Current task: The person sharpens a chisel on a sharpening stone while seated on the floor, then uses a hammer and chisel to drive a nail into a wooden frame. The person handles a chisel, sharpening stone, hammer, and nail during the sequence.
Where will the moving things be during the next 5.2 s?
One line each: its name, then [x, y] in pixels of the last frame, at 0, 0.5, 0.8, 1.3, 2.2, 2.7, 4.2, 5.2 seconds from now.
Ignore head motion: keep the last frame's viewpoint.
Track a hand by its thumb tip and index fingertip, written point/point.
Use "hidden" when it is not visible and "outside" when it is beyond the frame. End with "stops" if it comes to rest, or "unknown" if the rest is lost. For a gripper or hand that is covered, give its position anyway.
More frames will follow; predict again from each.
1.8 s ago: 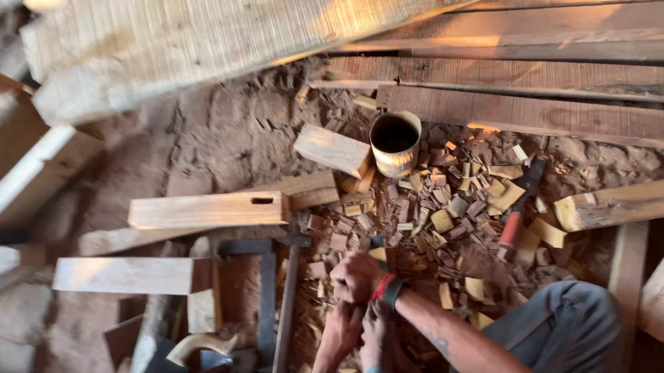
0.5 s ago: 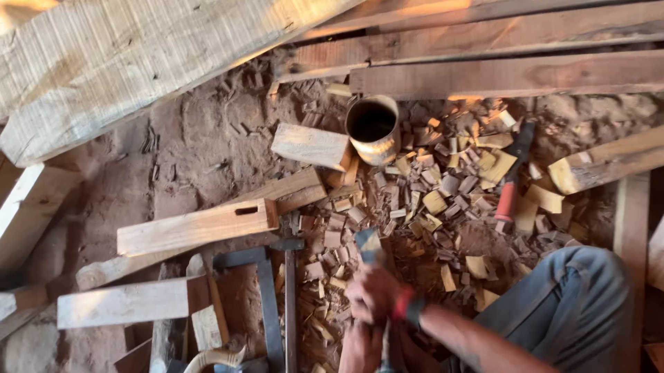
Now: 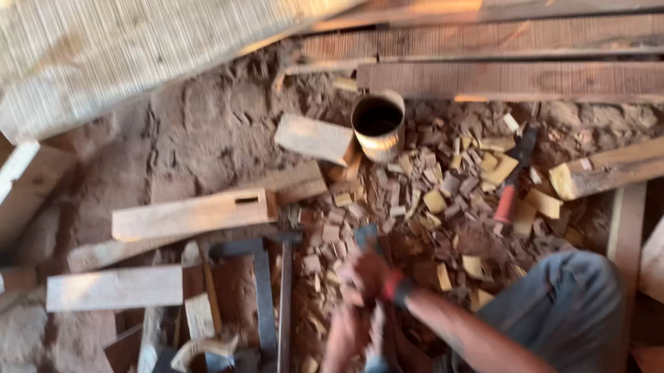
yellow-handled chisel: hidden hidden hidden [336, 273] [288, 272] stops
sharpening stone: [367, 238] [367, 238] [367, 238] [367, 238] [369, 204] [380, 189] hidden [401, 101]
long-handled adze: hidden hidden outside outside outside outside outside [192, 341]
left hand: [362, 309]/[360, 304] [365, 307]/[364, 300] [379, 319]/[373, 309] [350, 283]/[330, 267] [310, 277]/[299, 272] [302, 294]/[283, 281] [278, 300]/[272, 278] [308, 278]/[302, 255]
right hand: [344, 293]/[352, 288] [340, 285]/[347, 279] [350, 297]/[357, 291] [347, 257]/[352, 248] [372, 222]/[385, 185] [388, 206]/[393, 169] [357, 246]/[373, 201] [388, 238]/[395, 198]

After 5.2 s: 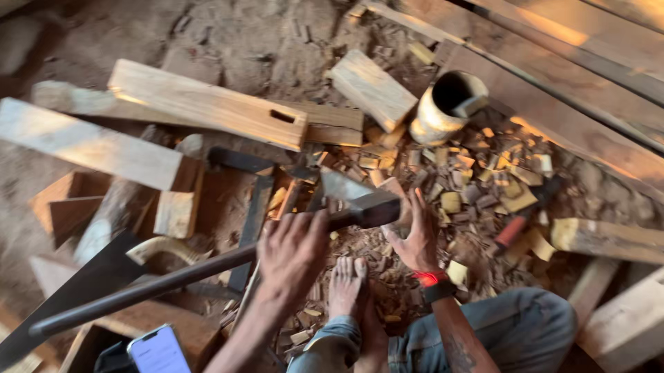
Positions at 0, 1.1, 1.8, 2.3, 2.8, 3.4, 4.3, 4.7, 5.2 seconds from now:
long-handled adze: [265, 251] [348, 247] [356, 235] [355, 234] [359, 235] stops
black strap headset: [112, 360] [112, 360] [128, 372] outside stops
left hand: [313, 233]/[319, 209] [352, 245]/[348, 226] [107, 345]/[104, 334] outside [157, 360]/[151, 354] [137, 356]/[137, 351] [135, 371]/[139, 366] [116, 370]/[121, 368] outside
right hand: [392, 228]/[418, 194] [406, 195]/[406, 184] [417, 198]/[418, 185] stops

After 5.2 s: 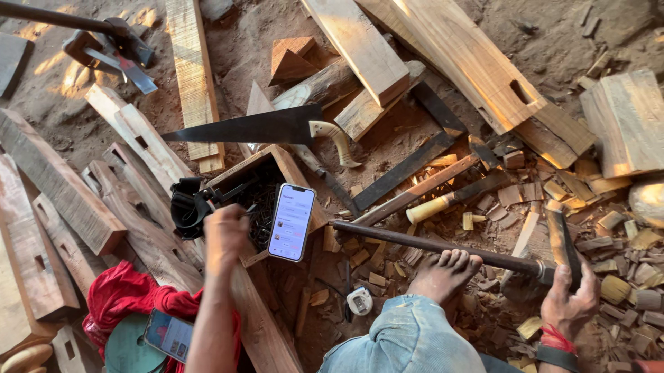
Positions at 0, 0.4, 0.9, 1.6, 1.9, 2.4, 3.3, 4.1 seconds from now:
long-handled adze: [477, 256] [481, 255] [450, 260] [451, 261] [451, 261] [469, 265] [472, 253] [517, 239]
wooden-handled hammer: [423, 186] [423, 186] [423, 186] [423, 186] [423, 186] [423, 186] [467, 165] [409, 183]
nail: [250, 209] [269, 204] [366, 240] [514, 297] [506, 299] hidden hidden hidden
left hand: [241, 215]/[244, 214] [269, 210]/[271, 207] [514, 291]/[519, 282] [512, 294]/[522, 288] [496, 296]/[510, 293] [481, 256]/[488, 245] [465, 178]/[471, 154] [405, 211]/[401, 181]
right hand: [563, 268]/[575, 262] [588, 290]/[594, 278] [550, 293]/[538, 277] [520, 305]/[515, 291] [517, 314]/[515, 296] [536, 301]/[529, 299] [566, 264]/[568, 272] [563, 267]/[563, 272]

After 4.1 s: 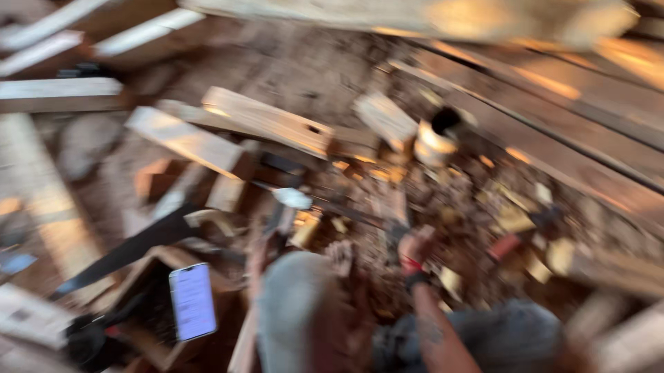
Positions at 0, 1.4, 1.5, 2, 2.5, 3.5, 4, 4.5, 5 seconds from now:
long-handled adze: [348, 212] [323, 149] stops
wooden-handled hammer: [278, 220] [366, 215] [374, 223] [373, 230] [359, 226] [372, 238] [368, 228] [382, 231] [376, 237]
nail: hidden [413, 204] [413, 205] [416, 209] [418, 214] [421, 213] stops
left hand: [285, 241]/[270, 221] [359, 260]/[354, 239] [364, 260]/[358, 249] [362, 260]/[355, 255] [352, 258]/[348, 256] [352, 266]/[347, 253] [355, 261]/[348, 265] [367, 258]/[356, 259] [356, 259]/[355, 259]
right hand: [419, 223]/[423, 227] [420, 204]/[426, 205] [419, 204]/[425, 205] [423, 201]/[427, 204] [428, 213]/[429, 216] [424, 215]/[428, 217] [428, 211]/[433, 214] stops

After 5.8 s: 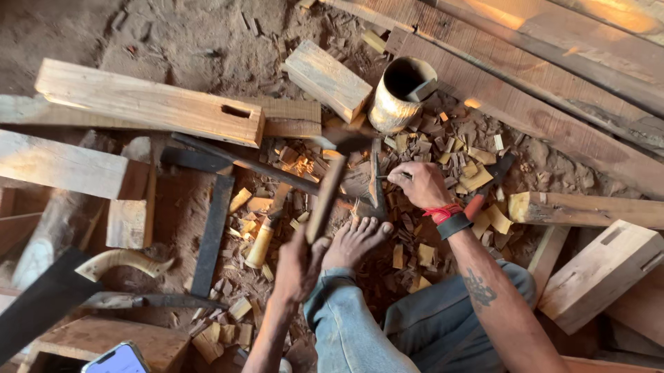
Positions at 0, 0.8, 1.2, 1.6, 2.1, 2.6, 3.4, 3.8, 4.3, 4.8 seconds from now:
long-handled adze: [296, 182] [296, 182] [296, 182] [296, 182] [296, 182] [296, 182] [322, 231] [322, 240] [309, 220] [320, 229]
wooden-handled hammer: [326, 195] [309, 221] [274, 205] [266, 269] [255, 276] [223, 240] [221, 211] stops
nail: [382, 177] [384, 180] [382, 160] [374, 183] [365, 211] [337, 196] [352, 170] [361, 156] hidden hidden
left hand: [322, 239]/[318, 234] [309, 258]/[303, 257] [270, 246]/[258, 248] [261, 303]/[248, 296] [252, 319]/[239, 323] [224, 294]/[216, 294] [272, 246]/[266, 221] [287, 251]/[273, 260] [282, 251]/[271, 241] [273, 253]/[270, 269]
right hand: [390, 175]/[393, 175] [393, 184]/[395, 185] [387, 160]/[390, 163] [375, 179]/[374, 179] [371, 218]/[367, 217] [334, 204]/[328, 204] [334, 151]/[332, 157] [363, 156]/[353, 162] [413, 172]/[402, 171] [422, 217]/[420, 212]

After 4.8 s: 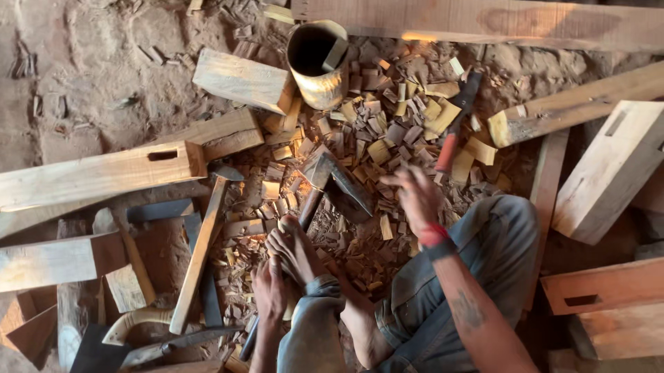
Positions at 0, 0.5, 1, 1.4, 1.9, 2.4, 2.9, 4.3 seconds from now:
yellow-handled chisel: [277, 295] [277, 295] [277, 295] [257, 313] [235, 334] [216, 351] [247, 260] [250, 259]
long-handled adze: [303, 223] [291, 215] [286, 209] stops
nail: hidden hidden [338, 174] [375, 182] [366, 193] [336, 199] [332, 187] [349, 201]
left hand: [272, 258]/[280, 271] [285, 264]/[290, 254] [279, 271]/[272, 259] [288, 285]/[266, 273] [281, 332]/[256, 311] [272, 326]/[250, 309] [255, 284]/[234, 272] [292, 250]/[284, 239]
right hand: [403, 171]/[400, 166] [323, 153]/[319, 154] [350, 182]/[349, 179] [377, 188]/[372, 191] [367, 201]/[363, 201] [333, 207]/[333, 205] [329, 195]/[324, 194] [346, 209]/[342, 205]

